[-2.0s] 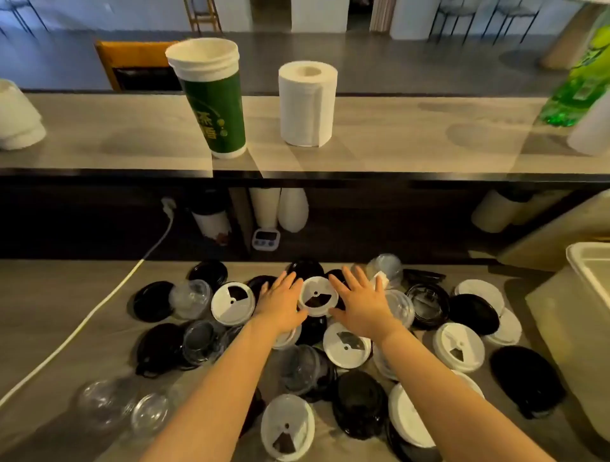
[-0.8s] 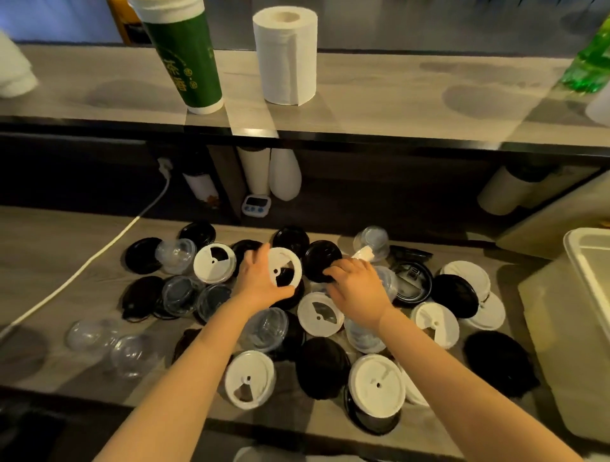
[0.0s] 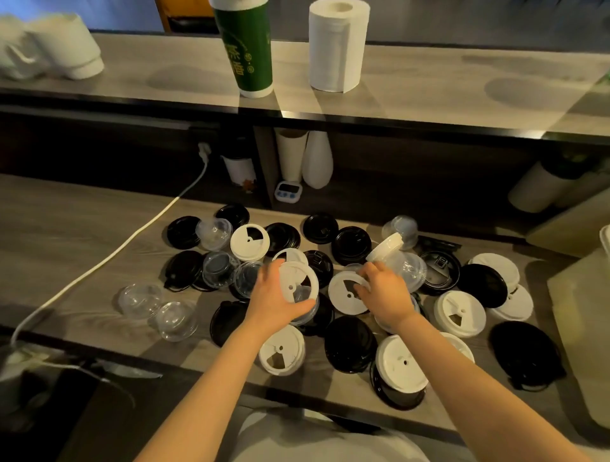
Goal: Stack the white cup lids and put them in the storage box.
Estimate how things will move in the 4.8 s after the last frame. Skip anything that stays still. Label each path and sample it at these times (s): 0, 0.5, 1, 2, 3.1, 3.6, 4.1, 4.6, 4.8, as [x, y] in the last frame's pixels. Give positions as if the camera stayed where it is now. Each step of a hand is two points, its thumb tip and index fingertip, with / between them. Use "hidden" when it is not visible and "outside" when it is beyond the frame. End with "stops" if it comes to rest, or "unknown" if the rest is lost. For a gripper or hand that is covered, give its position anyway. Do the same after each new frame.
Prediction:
white cup lid: [296, 284] [340, 254] [364, 262] hidden hidden hidden hidden hidden hidden
white cup lid: [349, 292] [356, 245] [372, 260] [227, 309] [252, 314] hidden hidden hidden hidden
white cup lid: [282, 350] [282, 350] [282, 350] [280, 350] [277, 298] [268, 307] [271, 293] [229, 257] [226, 256]
left hand: [313, 301]/[287, 260] [353, 277]/[333, 215] [385, 290]/[357, 210] [219, 310]/[220, 305] [228, 296]/[249, 295] [245, 300]/[258, 291] [251, 289]/[256, 283] [217, 257]/[214, 251] [214, 256]/[211, 252]
right hand: [355, 284]/[361, 275] [359, 241]/[355, 242] [373, 259]/[363, 255] [281, 357]/[277, 326] [248, 330]/[269, 283] [272, 300]/[278, 277] [272, 280]/[272, 274] [288, 257]/[302, 252] [288, 245]/[296, 244]

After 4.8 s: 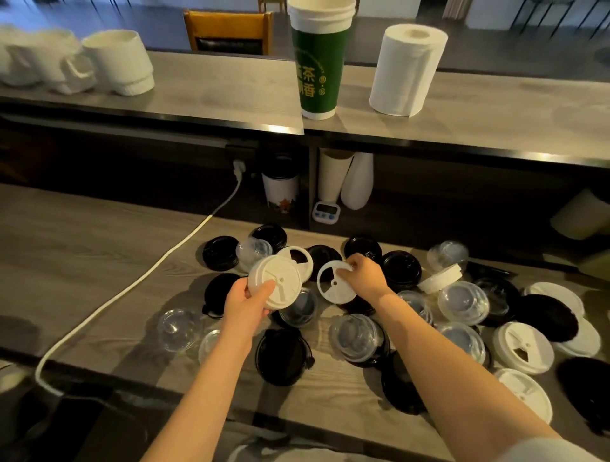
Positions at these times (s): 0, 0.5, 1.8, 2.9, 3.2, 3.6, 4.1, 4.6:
white cup lid: [275, 281] [372, 297] hidden hidden hidden hidden hidden hidden
white cup lid: [337, 282] [389, 292] outside outside outside outside outside hidden
left hand: [270, 282]/[264, 277] [362, 279]/[363, 278] outside outside outside outside [585, 338]/[555, 302] [498, 407]/[472, 368]
right hand: [338, 270]/[344, 268] [409, 274]/[399, 278] outside outside outside outside outside [521, 424]/[511, 377]

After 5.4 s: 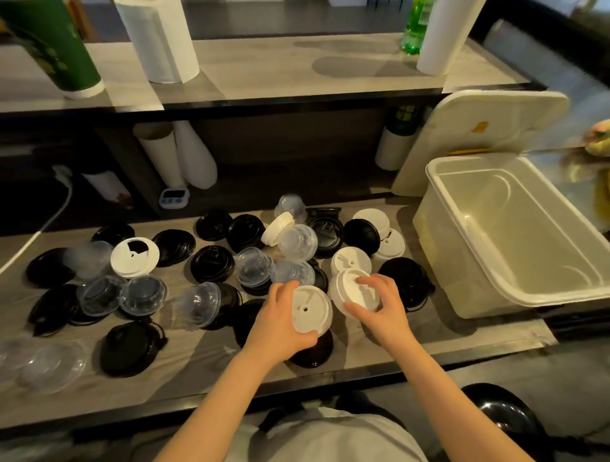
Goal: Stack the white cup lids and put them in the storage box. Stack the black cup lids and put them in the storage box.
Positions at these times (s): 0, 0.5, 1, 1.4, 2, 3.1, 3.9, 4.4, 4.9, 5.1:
white cup lid: [309, 310] [299, 285] [307, 287] hidden hidden hidden hidden hidden hidden hidden
white cup lid: [356, 291] [312, 272] [317, 266] [312, 276] [349, 269] [455, 211] [446, 217] [449, 215] stops
left hand: [318, 331]/[300, 282] [314, 309]/[282, 248] [281, 253]/[300, 262] [293, 273]/[298, 250] [330, 263]/[338, 259] [455, 202]/[439, 172] [455, 203]/[440, 172] [383, 201]/[370, 182] [361, 232]/[367, 213] [362, 231]/[365, 224]
right hand: [342, 304]/[353, 284] [314, 286]/[306, 268] [314, 271]/[314, 251] [317, 290]/[317, 245] [350, 278]/[349, 234] [451, 230]/[463, 196] [443, 238]/[451, 198] [448, 192]/[447, 175] [394, 272]/[397, 244] [393, 292]/[399, 254]

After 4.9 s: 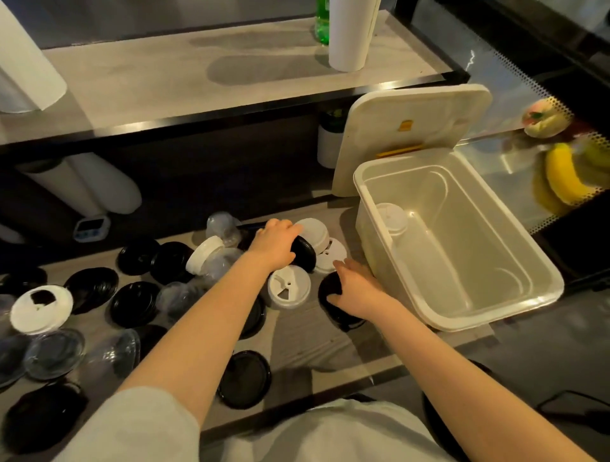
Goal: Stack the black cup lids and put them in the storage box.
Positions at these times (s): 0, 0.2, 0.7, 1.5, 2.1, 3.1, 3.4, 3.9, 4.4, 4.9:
black cup lid: [299, 254] [297, 258] [277, 245] [261, 274] [332, 218] [370, 205] [426, 214] [441, 278] [436, 295] [445, 292]
black cup lid with tab: [341, 299] [341, 297] [340, 282] [288, 270] [428, 213] [409, 270] stops
left hand: [292, 252]/[299, 228] [294, 250]/[299, 239] [268, 240]/[266, 240] [250, 262]/[259, 265] [319, 213]/[322, 212] [356, 208]/[362, 199] [405, 213]/[407, 201] [416, 270]/[401, 229] [425, 274]/[400, 234] [422, 274]/[398, 238]
right hand: [327, 294]/[333, 259] [330, 313]/[337, 268] [327, 291]/[339, 265] [294, 242]/[287, 256] [427, 217]/[444, 219] [397, 225]/[396, 230] [429, 199]/[415, 203] [439, 270]/[434, 257] [436, 285]/[421, 278] [443, 276]/[433, 274]

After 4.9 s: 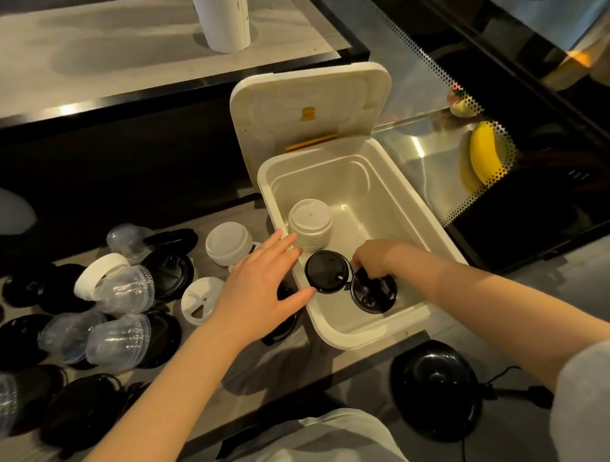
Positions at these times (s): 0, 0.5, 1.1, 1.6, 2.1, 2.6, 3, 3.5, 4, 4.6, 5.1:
black cup lid with tab: [279, 319] [279, 319] [279, 319] [270, 308] [221, 288] [154, 296] [195, 311] hidden hidden hidden hidden
black cup lid with tab: hidden hidden hidden hidden [247, 333] [268, 312] [229, 302] [169, 314] [152, 339] hidden hidden
black cup lid with tab: hidden hidden hidden hidden hidden hidden [240, 340] [244, 324] [172, 330] [89, 340] [33, 315]
left hand: [315, 287]/[303, 242] [319, 288]/[304, 246] [180, 290]/[175, 258] [204, 317]/[200, 289] [206, 284]/[194, 298] [148, 295]/[149, 285] [179, 306]/[183, 297] [159, 315]/[161, 301] [149, 333]/[152, 322] [80, 341]/[85, 326] [39, 315]/[29, 306]
right hand: [371, 274]/[363, 271] [358, 268]/[357, 251] [213, 269]/[210, 248] [256, 339]/[263, 282] [210, 324]/[222, 249] [248, 331]/[273, 281] [213, 327]/[233, 265] [231, 326]/[244, 273] [171, 359]/[176, 292] [133, 351]/[115, 296] [177, 266]/[181, 269]

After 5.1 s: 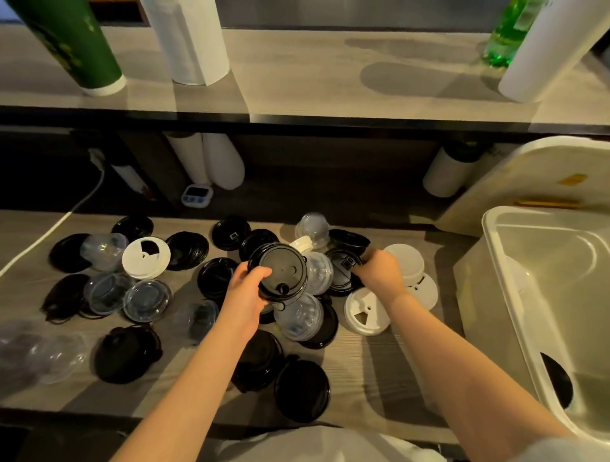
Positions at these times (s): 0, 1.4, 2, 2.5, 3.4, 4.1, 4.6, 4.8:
black cup lid with tab: [278, 271] [313, 292] [297, 310] [326, 320] [599, 306] [576, 292] [554, 272] [552, 273]
black cup lid: [343, 270] [366, 284] [331, 297] [413, 329] [587, 373] [559, 382] [555, 386] [555, 386]
left hand: [270, 270]/[269, 261] [307, 285]/[308, 272] [297, 300]/[302, 287] [320, 308]/[321, 294] [565, 287]/[570, 271] [553, 280]/[541, 256] [523, 263]/[522, 242] [520, 263]/[524, 244]
right hand: [356, 269]/[359, 273] [376, 304]/[378, 282] [327, 323]/[349, 305] [403, 350]/[432, 343] [583, 390]/[596, 363] [568, 387]/[540, 346] [498, 360]/[506, 323] [503, 362]/[505, 322]

